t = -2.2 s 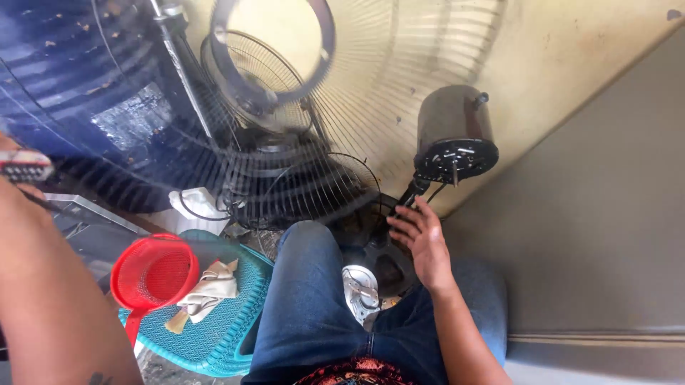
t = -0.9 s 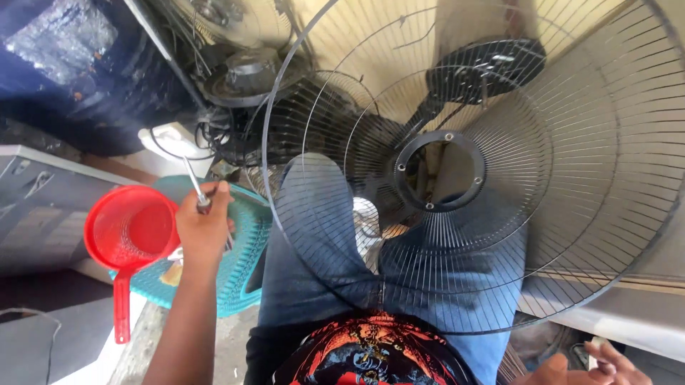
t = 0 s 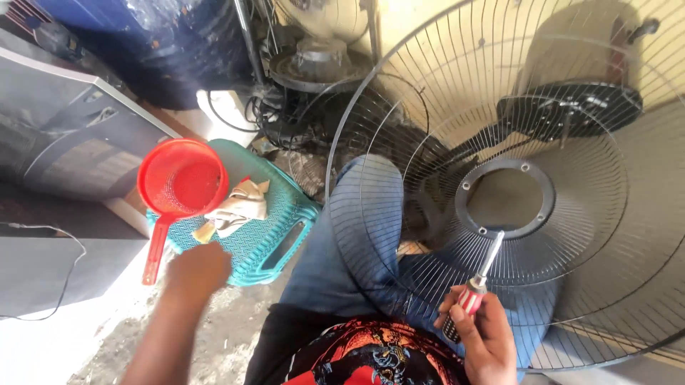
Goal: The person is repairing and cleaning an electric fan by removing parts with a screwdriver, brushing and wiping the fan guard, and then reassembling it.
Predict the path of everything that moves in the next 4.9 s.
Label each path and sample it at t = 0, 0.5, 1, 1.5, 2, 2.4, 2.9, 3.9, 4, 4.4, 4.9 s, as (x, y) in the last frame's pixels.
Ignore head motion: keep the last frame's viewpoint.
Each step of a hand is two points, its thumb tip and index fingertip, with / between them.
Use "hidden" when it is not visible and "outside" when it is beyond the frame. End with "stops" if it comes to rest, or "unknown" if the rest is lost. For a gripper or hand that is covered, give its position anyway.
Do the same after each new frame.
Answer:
red-handled screwdriver: (475, 287) (476, 285) (472, 279) (449, 276) (405, 244) (483, 243) (564, 265) (467, 284) (420, 285) (269, 209) (276, 191)
beige cloth rag: (240, 207) (240, 207) (256, 208) (267, 212) (442, 349) (472, 345) (557, 341) (554, 311) (483, 294) (311, 213) (279, 202)
paintbrush with red-tipped wooden handle: (210, 227) (210, 227) (247, 197) (234, 201) (465, 307) (517, 295) (575, 312) (559, 364) (512, 370) (604, 341) (576, 358)
left hand: (225, 260)/(215, 271) (236, 222)/(212, 218) (233, 234)/(215, 229) (241, 238)/(236, 215) (392, 312)/(405, 281) (430, 316)/(449, 279) (423, 315)/(411, 245) (377, 304)/(373, 281) (381, 298)/(381, 275) (249, 203)/(243, 171) (257, 210)/(249, 187)
right hand: (459, 310)/(452, 293) (456, 309)/(456, 288) (448, 303)/(454, 281) (431, 298)/(432, 273) (400, 275)/(401, 239) (424, 300)/(418, 269) (449, 295)/(456, 279) (400, 342)/(396, 352) (384, 345)/(386, 343) (485, 320)/(468, 325) (489, 344)/(470, 351)

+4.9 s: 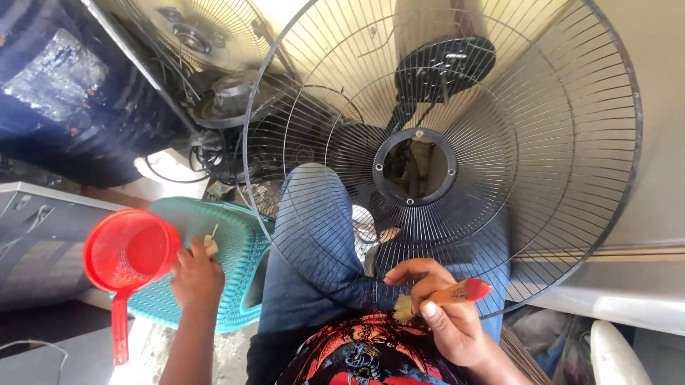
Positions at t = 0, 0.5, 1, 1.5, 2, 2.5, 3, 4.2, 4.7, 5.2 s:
red-handled screwdriver: (212, 237) (231, 244) (219, 235) (220, 235) (188, 288) stops
beige cloth rag: (209, 248) (222, 259) (208, 254) (207, 255) (201, 267) stops
paintbrush with red-tipped wooden handle: (442, 297) (434, 305) (442, 295) (469, 289) (498, 284) (544, 227) (478, 267) (464, 292) (490, 95) (445, 76)
left hand: (212, 260)/(195, 241) (239, 272)/(222, 252) (210, 274)/(211, 252) (212, 279)/(206, 253) (228, 272)/(207, 245) (264, 177)/(254, 158) (253, 181)/(244, 161) (252, 183)/(243, 164) stops
right hand: (422, 305)/(415, 317) (412, 308)/(408, 315) (422, 297)/(409, 302) (444, 285)/(433, 273) (472, 274)/(475, 258) (531, 204)/(527, 198) (464, 271)/(457, 263) (455, 292)/(465, 306) (461, 80)/(471, 77) (442, 64)/(426, 63)

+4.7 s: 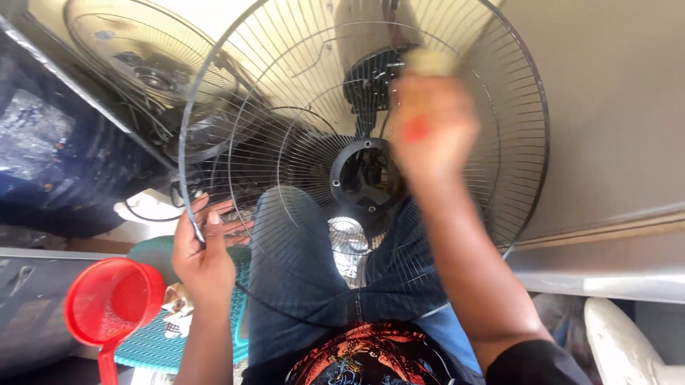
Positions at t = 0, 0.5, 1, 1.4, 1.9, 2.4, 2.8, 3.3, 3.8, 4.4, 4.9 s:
paintbrush with red-tipped wooden handle: (423, 96) (375, 86) (261, 267) (276, 189) (281, 249) (448, 266) (447, 270) (483, 252) (474, 256) (473, 239) (426, 251)
right hand: (393, 87)/(402, 82) (370, 75)/(355, 77) (280, 279)/(278, 270) (289, 211)/(274, 203) (282, 261)/(284, 257) (441, 277)/(439, 267) (447, 285)/(438, 278) (482, 267)/(474, 242) (479, 269)/(469, 246) (470, 235)/(467, 226) (428, 258)/(419, 241)

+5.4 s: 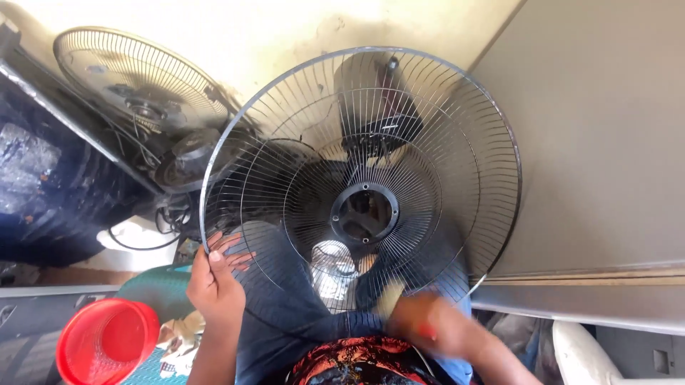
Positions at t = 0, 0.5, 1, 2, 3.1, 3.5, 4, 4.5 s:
paintbrush with red-tipped wooden handle: (408, 312) (477, 269) (372, 320) (359, 327) (446, 255) (436, 265) (465, 211) (431, 174)
right hand: (398, 333)/(395, 332) (471, 259)/(476, 255) (364, 328)/(357, 329) (353, 340)/(346, 344) (436, 236)/(440, 236) (439, 275)/(413, 269) (453, 202)/(465, 191) (425, 168)/(429, 163)

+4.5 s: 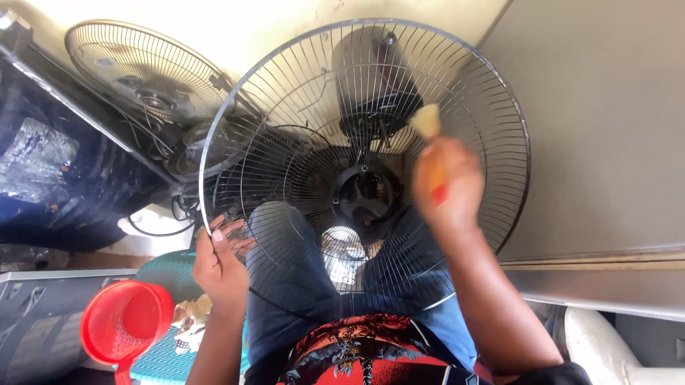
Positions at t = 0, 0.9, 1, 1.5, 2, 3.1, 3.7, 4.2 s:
paintbrush with red-tipped wooden handle: (432, 155) (325, 188) (310, 231) (429, 276) (461, 142) (403, 203) (382, 255) (385, 206)
right hand: (425, 150)/(430, 145) (316, 180)/(317, 192) (307, 246)/(298, 237) (420, 286)/(417, 284) (451, 124)/(451, 121) (399, 202)/(391, 194) (385, 260)/(391, 261) (373, 197)/(369, 190)

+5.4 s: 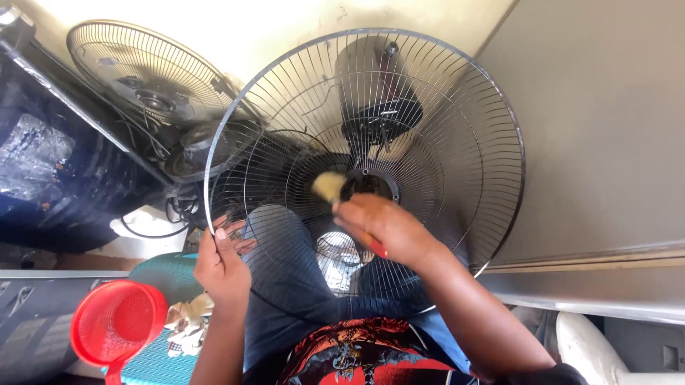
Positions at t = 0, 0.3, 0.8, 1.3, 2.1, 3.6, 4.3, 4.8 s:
paintbrush with red-tipped wooden handle: (351, 216) (419, 200) (363, 220) (389, 212) (388, 202) (381, 208) (372, 220) (377, 195)
right hand: (339, 224)/(349, 226) (405, 184)/(416, 189) (348, 220)/(344, 215) (363, 225)/(357, 216) (373, 190)/(379, 189) (380, 218)/(379, 214) (366, 228)/(364, 228) (366, 191)/(375, 200)

